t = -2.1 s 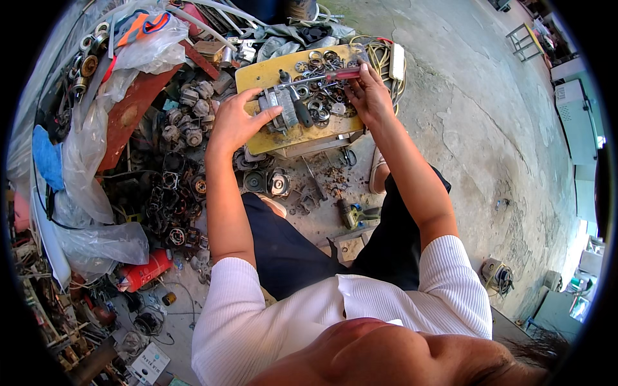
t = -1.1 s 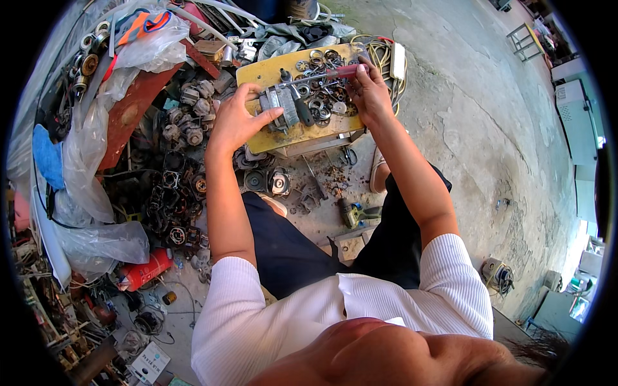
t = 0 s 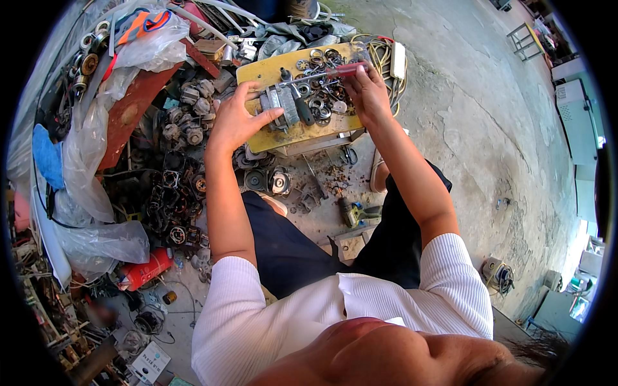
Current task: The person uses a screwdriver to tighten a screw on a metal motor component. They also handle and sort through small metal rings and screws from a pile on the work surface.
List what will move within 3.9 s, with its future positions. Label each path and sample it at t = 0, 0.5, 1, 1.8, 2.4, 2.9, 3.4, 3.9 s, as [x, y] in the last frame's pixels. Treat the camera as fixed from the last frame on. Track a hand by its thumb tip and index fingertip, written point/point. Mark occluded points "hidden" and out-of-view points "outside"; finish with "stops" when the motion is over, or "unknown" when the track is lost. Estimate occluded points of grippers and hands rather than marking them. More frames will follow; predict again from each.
red-handled screwdriver: [325, 73] [324, 73] [325, 72] [325, 72] [323, 75] [330, 87] [359, 65] [370, 92]
left hand: [280, 112]/[257, 88] [278, 115]/[254, 86] [278, 116]/[255, 86] [278, 115]/[255, 88] [283, 117]/[257, 88] [288, 118]/[257, 83] [291, 121]/[260, 85] [286, 128]/[263, 86]
right hand: [360, 67]/[358, 59] [359, 67]/[357, 62] [360, 66]/[357, 58] [357, 64]/[355, 57] [349, 64]/[349, 62] [343, 81]/[345, 85] [366, 74]/[365, 65] [368, 95]/[379, 95]

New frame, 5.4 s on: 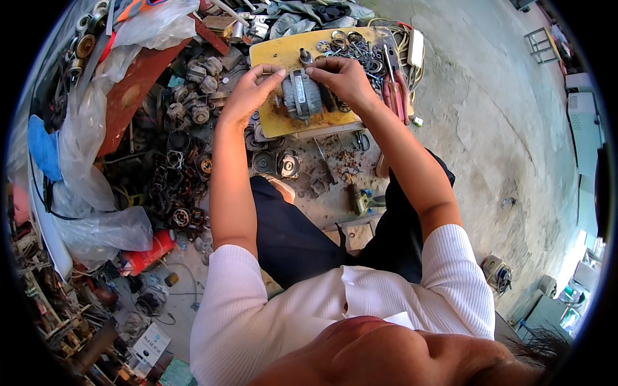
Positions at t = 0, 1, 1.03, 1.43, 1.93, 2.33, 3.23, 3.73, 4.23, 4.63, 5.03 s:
left hand: [282, 70]/[282, 72] [281, 66]/[281, 67] [281, 66]/[282, 68] [281, 68]/[282, 70] [283, 71]/[284, 73] [284, 68]/[285, 70] [277, 77]/[282, 73] [270, 81]/[278, 73] [279, 133]/[266, 123] [283, 136]/[273, 127] [262, 88]/[254, 85]
right hand: [307, 70]/[309, 70] [305, 71]/[305, 71] [305, 71]/[306, 71] [305, 71]/[306, 71] [309, 70]/[310, 71] [308, 69]/[309, 71] [312, 69]/[314, 72] [343, 62]/[345, 58] [352, 62]/[356, 60] [352, 65]/[356, 62] [351, 61]/[348, 60]

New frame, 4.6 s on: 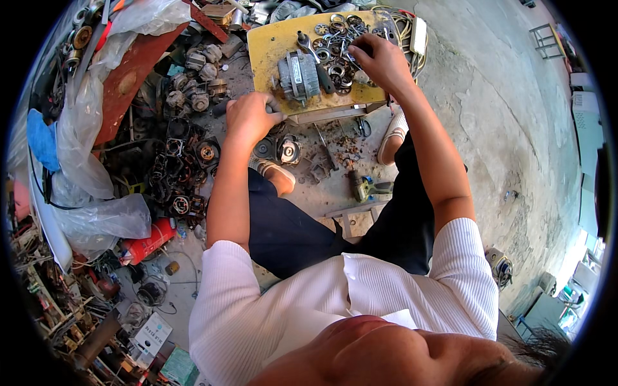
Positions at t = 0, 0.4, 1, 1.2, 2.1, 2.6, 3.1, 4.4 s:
red-handled screwdriver: [394, 65] [394, 65] [394, 65] [394, 65] [394, 65] [394, 65] [393, 64] [356, 58]
left hand: [282, 119]/[272, 111] [259, 70]/[252, 68] [299, 37]/[291, 29] [275, 41]/[268, 33] [273, 68]/[264, 54] [288, 96]/[282, 54] [288, 94]/[282, 54] [289, 90]/[272, 45]
right hand: [352, 48]/[356, 45] [350, 43]/[347, 43] [354, 39]/[353, 32] [394, 23]/[392, 20] [350, 80]/[358, 67] [322, 91]/[321, 83] [385, 70]/[402, 64] [382, 38]/[375, 50]

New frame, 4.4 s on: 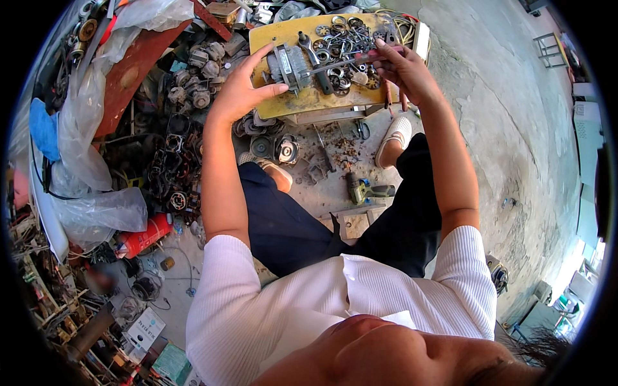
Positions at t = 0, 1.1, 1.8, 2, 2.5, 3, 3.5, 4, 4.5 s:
right hand: [381, 41]/[375, 52] [391, 51]/[385, 41] [397, 55]/[391, 44] stops

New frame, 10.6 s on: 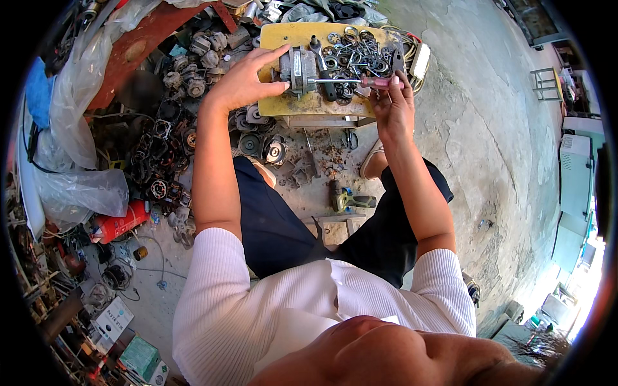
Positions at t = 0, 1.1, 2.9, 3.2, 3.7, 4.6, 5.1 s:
left hand: [282, 84]/[289, 46] [286, 84]/[289, 46] [283, 85]/[281, 76] stops

